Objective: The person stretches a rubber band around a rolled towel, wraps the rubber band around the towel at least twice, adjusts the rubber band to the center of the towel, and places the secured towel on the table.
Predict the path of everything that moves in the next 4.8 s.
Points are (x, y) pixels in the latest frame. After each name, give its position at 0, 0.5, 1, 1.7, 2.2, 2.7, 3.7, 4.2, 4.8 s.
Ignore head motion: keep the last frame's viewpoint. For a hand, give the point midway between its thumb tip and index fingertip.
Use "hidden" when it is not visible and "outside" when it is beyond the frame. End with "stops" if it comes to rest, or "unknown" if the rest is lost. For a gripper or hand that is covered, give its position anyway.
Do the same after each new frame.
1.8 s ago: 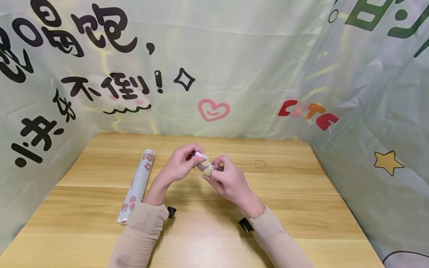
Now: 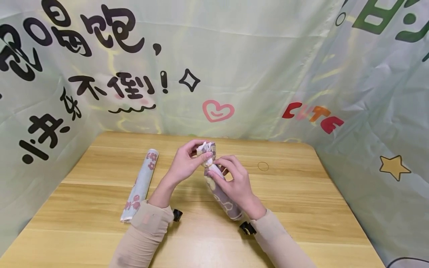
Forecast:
purple patterned rolled towel: (219, 186) (219, 190) (210, 182) (213, 182) (213, 187) (211, 189) (204, 180) (205, 178) (216, 173)
left hand: (214, 149) (217, 151) (208, 145) (208, 145) (214, 147) (214, 149) (203, 142) (204, 142) (212, 145)
right hand: (216, 168) (216, 170) (213, 175) (216, 164) (215, 166) (215, 169) (209, 178) (213, 167) (217, 164)

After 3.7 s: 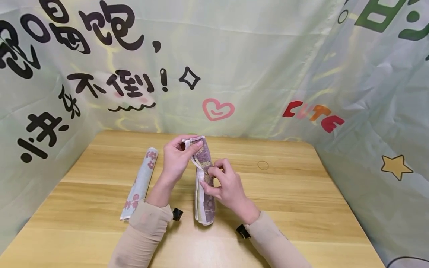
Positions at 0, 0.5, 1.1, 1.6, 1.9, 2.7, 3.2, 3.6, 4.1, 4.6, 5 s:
purple patterned rolled towel: (204, 179) (205, 177) (216, 172) (214, 183) (220, 187) (223, 181) (231, 192) (239, 187) (223, 184) stops
thin rubber band: (204, 170) (205, 169) (216, 159) (217, 163) (223, 167) (228, 170) (231, 176) (240, 176) (226, 173) (230, 169) (232, 172)
left hand: (203, 141) (204, 141) (212, 144) (219, 155) (224, 159) (231, 170) (232, 179) (237, 183) (224, 173) (231, 170) (233, 172)
right hand: (209, 178) (214, 166) (218, 163) (225, 155) (230, 155) (241, 157) (241, 160) (250, 154) (239, 150) (240, 153) (238, 154)

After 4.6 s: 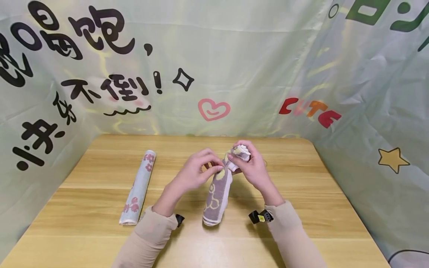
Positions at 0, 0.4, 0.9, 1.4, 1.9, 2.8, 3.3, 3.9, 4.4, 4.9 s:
purple patterned rolled towel: (221, 182) (222, 184) (226, 188) (229, 185) (225, 179) (221, 176) (221, 180) (236, 183) (221, 175) (225, 177)
thin rubber band: (225, 168) (228, 171) (230, 177) (233, 177) (224, 169) (227, 167) (228, 169) (237, 175) (223, 168) (226, 171)
left hand: (226, 170) (229, 172) (230, 180) (232, 181) (222, 171) (226, 168) (228, 171) (234, 183) (220, 170) (224, 169)
right hand: (235, 152) (234, 154) (235, 155) (244, 150) (246, 143) (238, 148) (237, 151) (242, 148) (246, 141) (238, 147)

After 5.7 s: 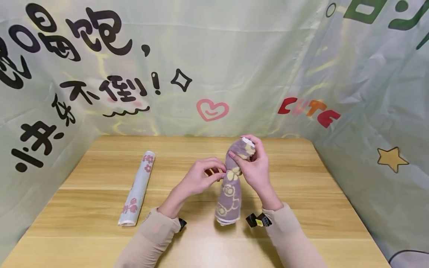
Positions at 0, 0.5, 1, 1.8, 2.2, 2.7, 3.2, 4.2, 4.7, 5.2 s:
purple patterned rolled towel: (233, 180) (230, 182) (232, 186) (223, 175) (226, 173) (226, 173) (226, 179) (212, 185) (216, 163) (212, 143)
thin rubber band: (231, 171) (232, 171) (230, 182) (221, 173) (224, 173) (226, 174) (227, 178) (213, 185) (216, 163) (214, 143)
left hand: (229, 175) (232, 174) (231, 182) (218, 176) (222, 172) (227, 173) (228, 178) (202, 148) (187, 150) (189, 138)
right hand: (239, 146) (240, 149) (239, 149) (242, 146) (243, 144) (240, 145) (237, 148) (212, 186) (248, 165) (243, 136)

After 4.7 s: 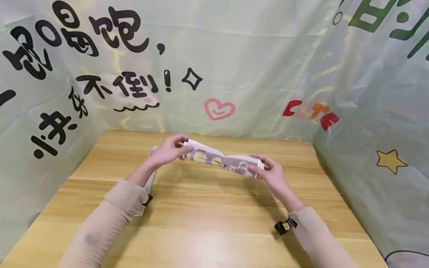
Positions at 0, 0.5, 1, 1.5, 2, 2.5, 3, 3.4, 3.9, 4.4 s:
purple patterned rolled towel: (222, 160) (218, 141) (207, 139) (196, 139) stops
thin rubber band: (223, 160) (220, 141) (207, 140) (196, 140) stops
left hand: (196, 146) (196, 135) (185, 132) (175, 131) (172, 125) (174, 114) (166, 136) (161, 149) (159, 155) (167, 157)
right hand: (253, 162) (248, 136) (234, 136) (223, 137) (230, 135) (248, 136) (271, 150) (273, 157) (270, 162) (269, 162)

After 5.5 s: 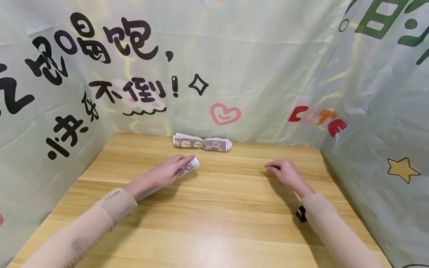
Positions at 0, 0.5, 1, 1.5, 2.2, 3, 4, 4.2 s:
pale blue floral rolled towel: (163, 181) (186, 176) (202, 176) (208, 177) (211, 174) (217, 176) (222, 170) (221, 170)
thin rubber band: (265, 170) (249, 168) (235, 163) (243, 168) (244, 166) (247, 172) (237, 166) (236, 166)
left hand: (193, 164) (216, 163) (233, 163) (238, 169) (237, 168) (245, 176) (238, 169) (238, 171)
right hand: (271, 167) (254, 166) (240, 161) (244, 159) (246, 160) (249, 161) (242, 162) (245, 168)

